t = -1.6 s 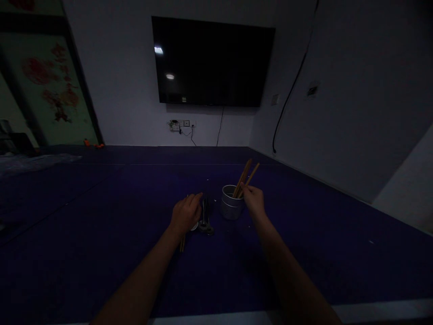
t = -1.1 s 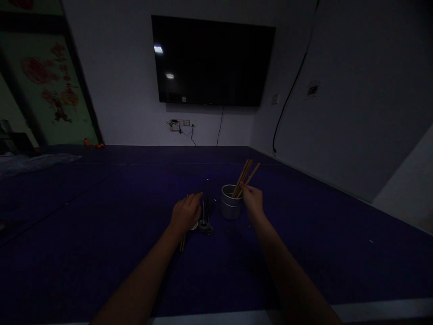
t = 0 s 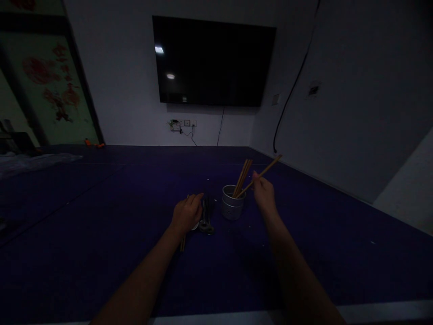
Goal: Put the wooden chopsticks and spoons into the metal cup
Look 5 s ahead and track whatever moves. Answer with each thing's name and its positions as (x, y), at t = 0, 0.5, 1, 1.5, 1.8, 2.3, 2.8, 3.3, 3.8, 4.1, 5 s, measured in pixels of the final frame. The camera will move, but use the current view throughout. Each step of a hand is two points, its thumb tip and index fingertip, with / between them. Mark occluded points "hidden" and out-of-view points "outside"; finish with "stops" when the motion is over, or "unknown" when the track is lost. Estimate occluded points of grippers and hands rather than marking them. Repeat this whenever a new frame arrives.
single wooden chopstick: (258, 176) (250, 177) (246, 178) hidden hidden hidden hidden hidden hidden hidden hidden
pair of wooden chopsticks: (183, 240) (183, 240) (183, 240) (183, 240) (185, 223) (185, 223) (185, 224) (184, 224) (182, 225) (182, 225) (201, 213)
left hand: (198, 204)/(203, 195) (199, 204)/(203, 195) (199, 204)/(203, 196) (186, 202)/(180, 207) (188, 205)/(181, 211) (191, 206)/(184, 213) (193, 207)/(185, 212) (190, 209)/(185, 210) (186, 209)/(182, 211) (186, 210)/(182, 211) (197, 192)/(198, 200)
right hand: (254, 174)/(250, 185) (243, 179)/(243, 186) (239, 183)/(237, 190) (238, 182)/(236, 194) (238, 182)/(234, 195) (242, 181)/(238, 188) (215, 199)/(212, 202) (192, 232)/(193, 230) (194, 233)/(193, 230) (194, 233)/(194, 231) (198, 205)/(202, 221)

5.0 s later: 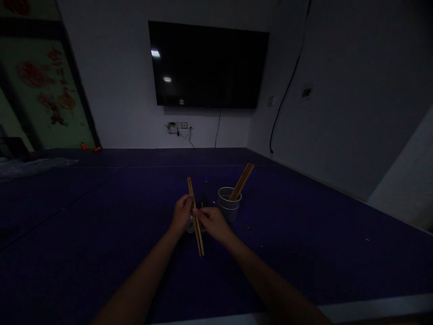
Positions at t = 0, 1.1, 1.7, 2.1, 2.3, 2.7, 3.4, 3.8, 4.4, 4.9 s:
pair of wooden chopsticks: (196, 217) (197, 219) (221, 191) (258, 176) (252, 178) (246, 179) (245, 185) stops
left hand: (193, 196)/(194, 204) (198, 196)/(201, 201) (189, 192)/(195, 202) stops
right hand: (193, 209)/(197, 225) (192, 211)/(194, 223) (219, 188)/(217, 193) (248, 179)/(246, 187) (244, 180)/(242, 189) (238, 186)/(238, 195) (236, 187)/(241, 192) (236, 185)/(236, 194) (233, 185)/(233, 193) (232, 184)/(228, 188)

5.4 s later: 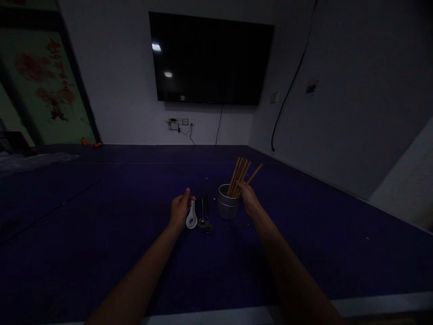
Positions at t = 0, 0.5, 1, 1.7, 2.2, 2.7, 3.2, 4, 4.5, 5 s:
white ceramic spoon: (191, 216) (191, 216) (191, 216) (191, 216) (191, 216) (191, 216) (194, 215) (191, 202) (210, 197) (233, 185)
left hand: (189, 188)/(194, 201) (189, 188)/(194, 201) (189, 188)/(195, 201) (189, 188)/(195, 200) (188, 187)/(195, 200) (185, 191)/(188, 199) (196, 203)/(191, 210) (192, 205)/(187, 207) (206, 203)/(205, 205) (206, 203)/(206, 190)
right hand: (235, 181)/(233, 183) (239, 181)/(236, 177) (234, 187)/(231, 185) (235, 179)/(231, 183) (234, 180)/(230, 184) (235, 180)/(233, 184) (239, 178)/(232, 183) (246, 182)/(241, 174) (205, 200)/(205, 194) (242, 186)/(233, 184)

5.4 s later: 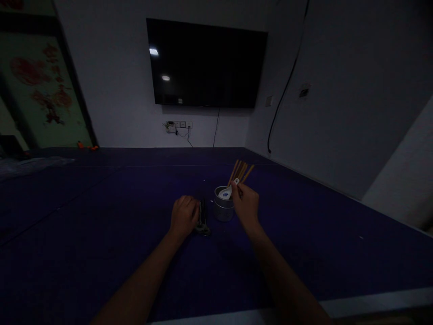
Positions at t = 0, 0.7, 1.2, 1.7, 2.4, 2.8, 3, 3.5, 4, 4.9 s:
metal spoon: (200, 219) (200, 219) (200, 219) (200, 219) (203, 212) (203, 211) (202, 211) (199, 208) (194, 209) (195, 219)
metal spoon: (206, 225) (206, 225) (206, 225) (206, 225) (206, 225) (207, 209) stops
left hand: (197, 206)/(198, 207) (197, 207)/(197, 210) (200, 210)/(197, 216) (201, 212)/(196, 218) (200, 215)/(197, 219) (204, 215)/(199, 221) (204, 215)/(199, 221) (202, 216)/(199, 220) (195, 215)/(192, 218) (202, 210)/(199, 215)
right hand: (232, 183)/(231, 194) (227, 192)/(226, 194) (226, 191)/(225, 198) (227, 187)/(226, 187) (202, 214)/(205, 220) (209, 219)/(209, 222) stops

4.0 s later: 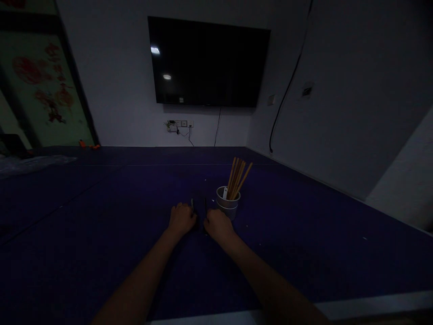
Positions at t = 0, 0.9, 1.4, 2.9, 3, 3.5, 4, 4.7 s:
metal spoon: (192, 209) (193, 218) (194, 225) hidden hidden hidden hidden (190, 217)
metal spoon: (205, 209) (204, 211) (198, 197) (249, 184) (247, 184) (240, 189) (237, 191) hidden
left hand: (194, 214)/(191, 217) (201, 210)/(198, 215) (201, 201)/(200, 209) (195, 203)/(198, 197) (195, 203)/(198, 198) (194, 203)/(197, 201) (193, 203)/(195, 201) (191, 206)/(184, 215)
right hand: (208, 220)/(208, 221) (207, 220)/(208, 221) (201, 211)/(202, 212) (256, 182)/(248, 183) (250, 182)/(244, 185) (240, 183)/(237, 191) (233, 187)/(232, 194) (240, 184)/(244, 178)

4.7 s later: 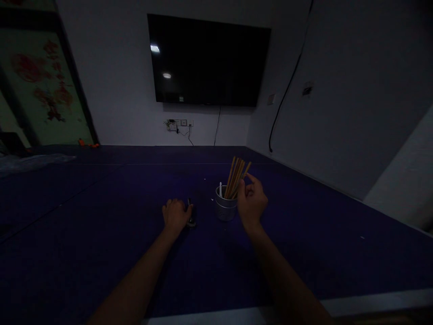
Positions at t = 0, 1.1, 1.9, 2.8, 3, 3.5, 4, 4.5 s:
metal spoon: (191, 216) (191, 209) (211, 204) (235, 185) (234, 185) (230, 187) hidden hidden
left hand: (192, 205)/(185, 214) (191, 212)/(187, 217) (208, 208)/(204, 211) (202, 205)/(200, 209) (202, 205)/(201, 209) (202, 205)/(200, 209) stops
right hand: (242, 183)/(245, 177) (196, 216)/(199, 219) (213, 196)/(208, 200) (233, 184)/(230, 192) (231, 185)/(230, 192) (226, 190)/(227, 190) (247, 195)/(245, 187) (222, 211)/(221, 192)

